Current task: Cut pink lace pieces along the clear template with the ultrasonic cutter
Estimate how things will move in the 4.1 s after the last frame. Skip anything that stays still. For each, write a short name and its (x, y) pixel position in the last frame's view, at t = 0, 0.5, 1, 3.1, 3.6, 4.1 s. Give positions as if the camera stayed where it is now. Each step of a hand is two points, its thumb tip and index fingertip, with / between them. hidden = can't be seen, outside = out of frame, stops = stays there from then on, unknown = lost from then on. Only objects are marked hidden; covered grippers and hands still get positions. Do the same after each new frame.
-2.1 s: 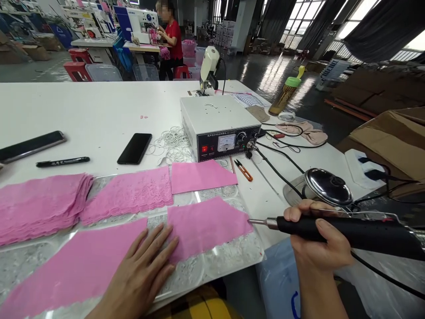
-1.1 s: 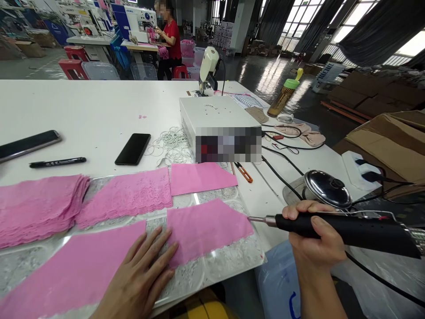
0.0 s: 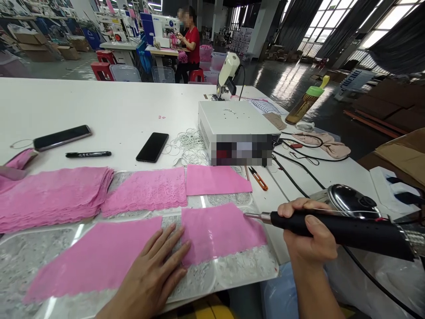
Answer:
black ultrasonic cutter handpiece: (334, 229) (324, 223) (406, 279) hidden (252, 278) (252, 278)
pink lined lace panel: (220, 231) (220, 231) (220, 231) (147, 255) (118, 267) (118, 265)
pink lined lace panel: (96, 255) (96, 255) (96, 255) (96, 255) (102, 267) (108, 279)
left hand: (181, 264)/(192, 243) (181, 264)/(193, 242) (183, 266)/(194, 240) (94, 245)/(91, 249) (53, 282)/(57, 282) (50, 297)/(41, 312)
right hand: (306, 218)/(308, 210) (297, 212)/(300, 207) (368, 257)/(368, 247) unknown

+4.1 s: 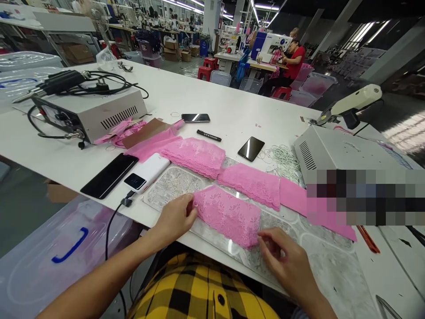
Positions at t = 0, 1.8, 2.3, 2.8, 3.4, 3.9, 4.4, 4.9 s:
pink lined lace panel: (227, 215) (230, 216) (228, 215) (228, 208) (193, 152) stops
pink lined lace panel: (227, 220) (230, 220) (228, 218) (228, 211) (192, 154) hidden hidden hidden
left hand: (193, 207)/(190, 212) (181, 202)/(188, 206) (181, 210)/(186, 207) (190, 170)/(189, 178) (165, 145)/(164, 151) (227, 182)/(226, 179) (231, 177)/(230, 175) (214, 187)/(213, 191)

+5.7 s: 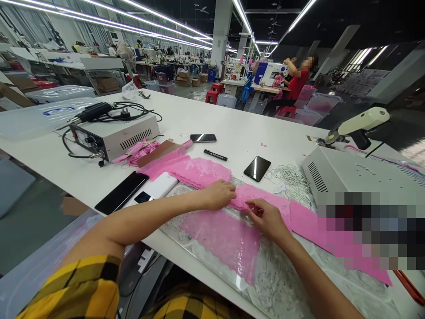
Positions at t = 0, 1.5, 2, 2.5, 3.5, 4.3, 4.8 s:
pink lace piece: (266, 200) (266, 204) (255, 201) (298, 208) (360, 307) (353, 306) (353, 306)
plain pink mesh piece: (329, 237) (329, 237) (329, 237) (329, 237) (329, 237) (329, 237) (324, 229)
left hand: (229, 200)/(227, 202) (235, 196)/(234, 197) (234, 197)/(233, 197) (284, 209)/(274, 202) (286, 286)/(293, 283) (300, 227)/(299, 219) (313, 223)/(311, 216)
right hand: (247, 209)/(245, 207) (239, 199)/(237, 198) (256, 190)/(254, 194) (327, 195)/(326, 193) outside (407, 290)/(399, 293) (335, 247)/(331, 237)

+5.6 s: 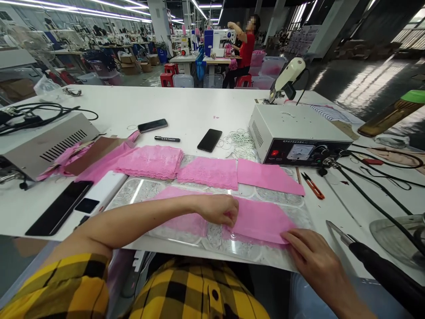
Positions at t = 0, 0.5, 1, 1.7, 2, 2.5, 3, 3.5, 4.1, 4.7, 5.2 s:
plain pink mesh piece: (259, 221) (262, 223) (261, 223) (264, 222) (256, 217) (245, 216) (168, 216) (194, 216) (203, 218) (180, 211) (182, 211)
left hand: (231, 226)/(228, 229) (228, 231)/(225, 233) (229, 231)/(225, 233) (227, 228)/(227, 233) (223, 221)/(225, 227) (223, 222)/(221, 225) (172, 184)/(179, 201) (186, 198)/(193, 193) (200, 193)/(202, 198) (156, 208)/(158, 212) (169, 197)/(173, 199)
right hand: (292, 241)/(280, 235) (268, 246)/(260, 239) (239, 236)/(235, 242) (237, 234)/(236, 235) (272, 234)/(264, 228) (280, 218)/(267, 203) (182, 203)/(168, 199) (212, 198)/(213, 199) (222, 204)/(223, 207) (210, 196)/(210, 199) (213, 208)/(215, 206)

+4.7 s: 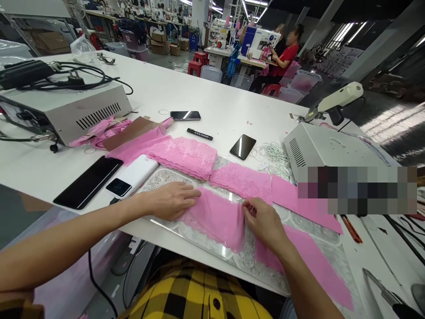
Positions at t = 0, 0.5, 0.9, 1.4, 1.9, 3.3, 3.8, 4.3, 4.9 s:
plain pink mesh piece: (216, 217) (218, 218) (216, 217) (211, 217) (208, 215) (202, 206) stops
plain pink mesh piece: (309, 261) (309, 261) (309, 261) (309, 261) (309, 261) (295, 250) (303, 250) stops
left hand: (189, 206)/(189, 211) (203, 198)/(204, 200) (191, 199)/(186, 199) (183, 197)/(182, 200) (178, 199)/(176, 203) (238, 235)/(253, 231) (266, 243)/(285, 235) (264, 240)/(285, 230) (266, 251)/(287, 239)
right hand: (246, 207)/(243, 210) (249, 223)/(248, 220) (243, 219)/(243, 215) (246, 218)/(245, 214) (242, 215)/(240, 208) (335, 272)/(333, 261) (364, 303)/(356, 287) (355, 300)/(350, 278) (340, 292)/(340, 268)

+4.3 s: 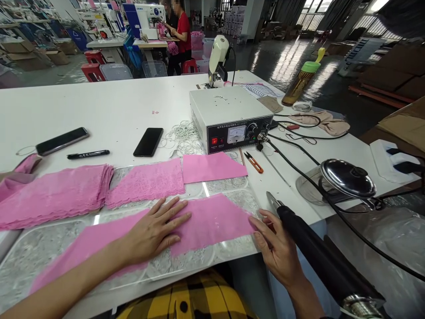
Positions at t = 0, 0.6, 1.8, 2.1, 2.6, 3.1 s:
black ultrasonic cutter handpiece: (319, 255) (319, 255) (350, 247) (361, 244) (347, 259) (343, 255)
left hand: (180, 236)/(193, 214) (185, 245)/(199, 220) (219, 239)/(234, 224) (219, 242)/(234, 226) stops

